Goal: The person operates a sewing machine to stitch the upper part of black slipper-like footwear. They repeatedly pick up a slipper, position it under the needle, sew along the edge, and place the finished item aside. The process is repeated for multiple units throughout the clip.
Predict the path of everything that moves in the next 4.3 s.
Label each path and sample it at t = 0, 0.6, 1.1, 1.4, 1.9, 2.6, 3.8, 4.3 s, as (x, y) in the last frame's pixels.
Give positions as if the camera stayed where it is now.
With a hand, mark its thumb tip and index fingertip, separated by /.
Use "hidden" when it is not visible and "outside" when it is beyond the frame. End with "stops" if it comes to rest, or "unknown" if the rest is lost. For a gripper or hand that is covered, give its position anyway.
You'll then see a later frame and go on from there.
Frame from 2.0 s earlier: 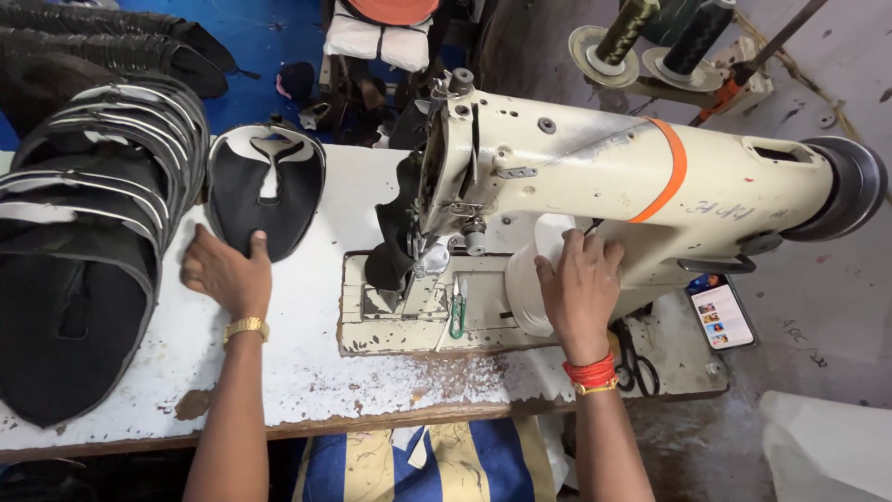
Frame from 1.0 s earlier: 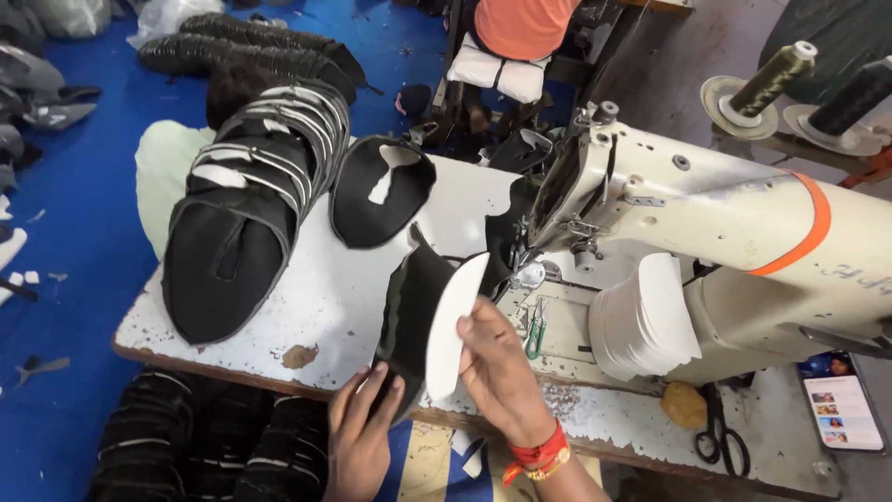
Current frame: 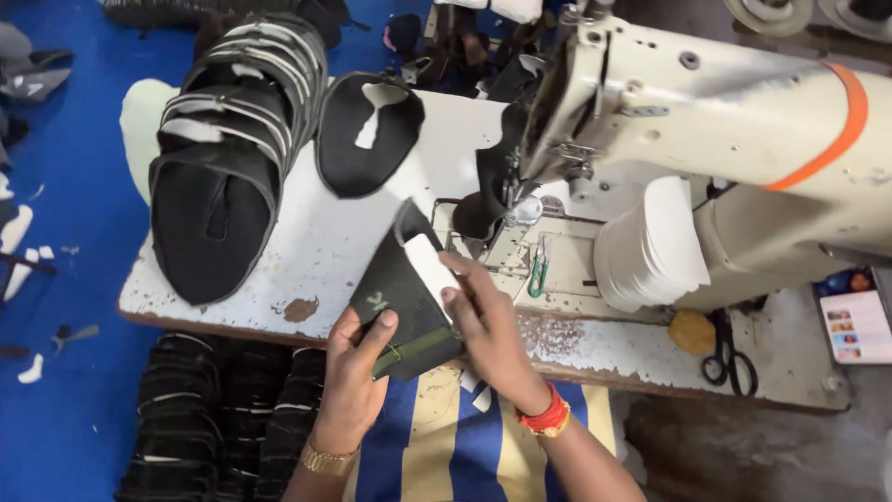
black shoe upper with green strap: (404, 300) (429, 311) (459, 284) (488, 262) (486, 229) (481, 226) (477, 230) (522, 195)
left hand: (390, 316)/(400, 289) (389, 305)/(412, 283) (471, 259)/(471, 243) (499, 233)/(497, 209) (504, 200)/(509, 190) (483, 191)/(490, 196) (496, 217)/(483, 169) (524, 178)/(524, 90)
right hand: (455, 292)/(451, 257) (432, 351)/(433, 291) (480, 330)/(492, 277) (507, 297)/(517, 251) (523, 275)/(531, 243) (601, 175)/(591, 165) (503, 258)/(508, 249) (664, 257)/(670, 240)

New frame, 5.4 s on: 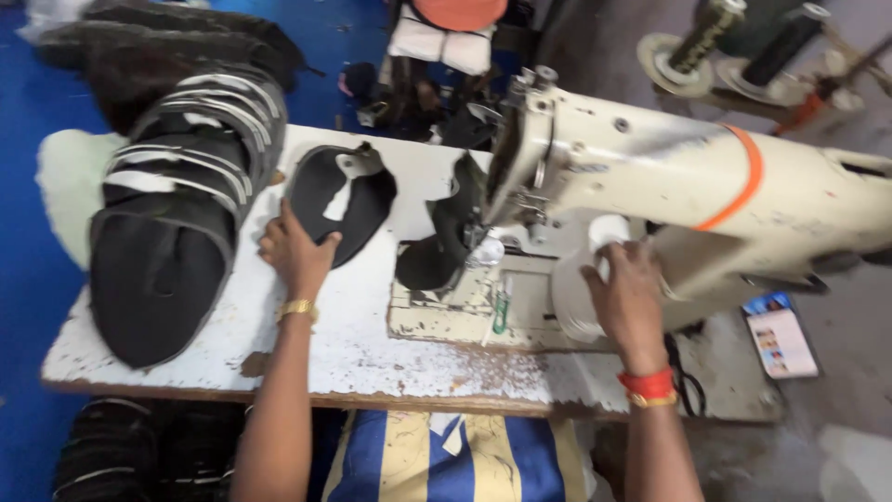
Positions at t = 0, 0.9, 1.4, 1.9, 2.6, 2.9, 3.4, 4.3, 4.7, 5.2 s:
black shoe upper with green strap: (443, 234) (443, 234) (443, 234) (443, 234) (443, 234) (443, 234) (443, 234) hidden hidden (459, 164)
black shoe upper with green strap: (341, 199) (344, 280) (330, 298) (362, 360) (388, 324) (395, 328) (402, 328) (436, 271) stops
white heel stiffener piece: (608, 237) (505, 353) (361, 372) (380, 347) (415, 300) hidden hidden hidden hidden hidden
left hand: (337, 237)/(279, 198) (306, 308)/(281, 290) unknown
right hand: (587, 271)/(604, 255) (524, 362)/(522, 339) (387, 374)/(376, 374) (425, 420)/(418, 417) (430, 333)/(418, 294) (412, 367)/(411, 301) (432, 383)/(435, 320) (450, 300)/(469, 271) (511, 265)/(543, 231) (511, 249)/(516, 226)

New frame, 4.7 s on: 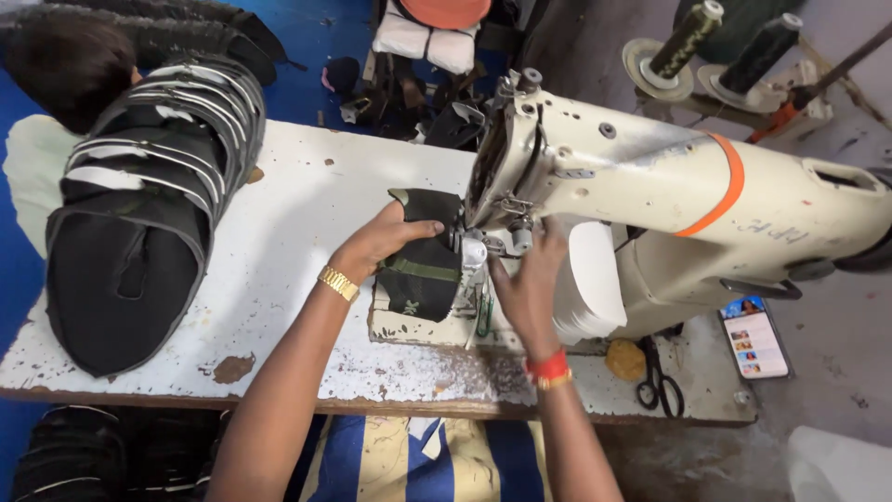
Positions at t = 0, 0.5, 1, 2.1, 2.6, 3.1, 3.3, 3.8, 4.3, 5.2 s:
black shoe upper with green strap: hidden (447, 151) (427, 161) stops
black shoe upper with green strap: (421, 257) (420, 257) (430, 265) (436, 245) (428, 234) stops
black shoe upper with green strap: (125, 286) (125, 286) (125, 286) (125, 286) (125, 286) (96, 278) (83, 293) (306, 323) (318, 320) (351, 342)
white heel stiffener piece: (596, 273) (596, 273) (596, 273) (596, 273) (596, 273) (596, 273) (572, 223) (593, 246) (372, 371) (379, 311)
left hand: (440, 229)/(445, 222) (434, 228)/(438, 229) (424, 273)/(398, 222) (450, 206)/(410, 137) (408, 198)/(366, 156) (90, 192)/(84, 198) (91, 230)/(87, 229) (357, 350)/(351, 330) (328, 365)/(319, 333) (344, 358)/(353, 333)
right hand: (500, 255)/(533, 220) (500, 238)/(505, 215) (459, 329)/(460, 317) (471, 279)/(471, 269) (565, 261)/(604, 251) (575, 248)/(597, 250) (575, 250)/(599, 249) (620, 270)/(639, 230) (391, 371)/(384, 366) (402, 334)/(392, 301)

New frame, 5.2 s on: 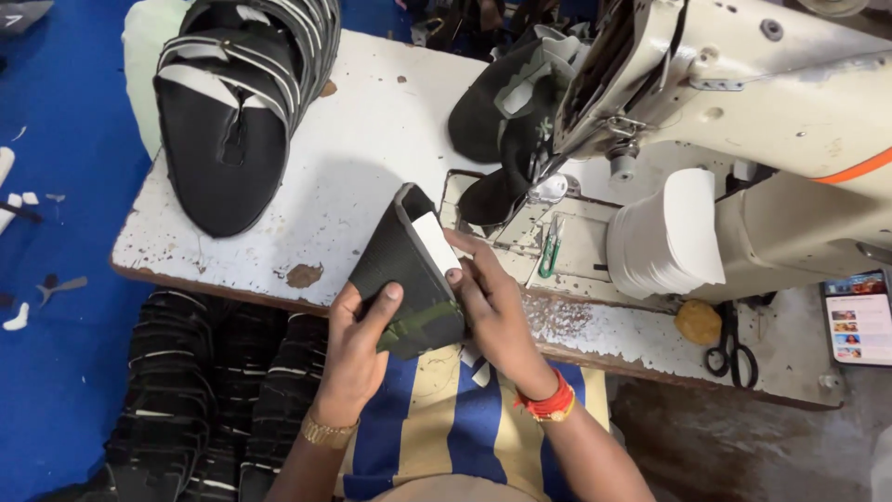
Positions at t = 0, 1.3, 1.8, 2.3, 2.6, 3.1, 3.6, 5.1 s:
black shoe upper with green strap: (499, 100) (499, 100) (499, 100) (499, 100) (518, 42) hidden hidden hidden
black shoe upper with green strap: (408, 276) (497, 231) (488, 200) (488, 186) (487, 183) (494, 184) (493, 221) (507, 146)
black shoe upper: (223, 151) (223, 151) (223, 151) (223, 151) (223, 151) (223, 151) (223, 151) (178, 150)
white heel stiffener piece: (693, 226) (693, 226) (693, 226) (693, 226) (693, 226) (693, 226) (693, 226) (690, 191)
left hand: (394, 291)/(404, 266) (505, 213)/(504, 184) (509, 167)/(511, 148) (512, 148)/(521, 126) (512, 147)/(513, 130) (498, 202)/(466, 146) (503, 256)/(492, 183) (286, 132)/(249, 129)
right hand: (456, 273)/(447, 237) (513, 274)/(518, 227) (500, 233)/(495, 207) (546, 177)/(550, 155) (557, 62)/(566, 50) (553, 217)/(546, 213) (502, 294)/(508, 281) (660, 228)/(720, 189)

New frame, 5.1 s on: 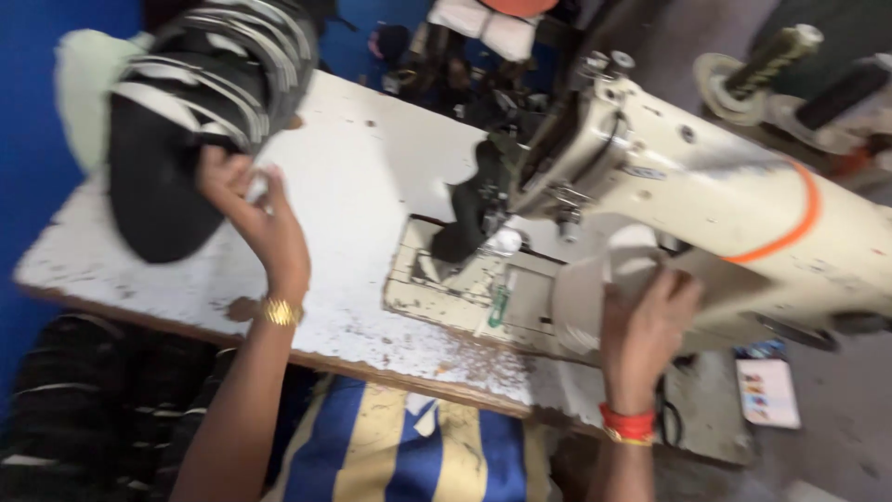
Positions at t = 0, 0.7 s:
black shoe upper: (170, 174) (219, 208)
white heel stiffener piece: (634, 258) (447, 362)
left hand: (269, 166)/(232, 160) (304, 224)/(295, 213)
right hand: (609, 288)/(658, 258) (473, 366)/(467, 354)

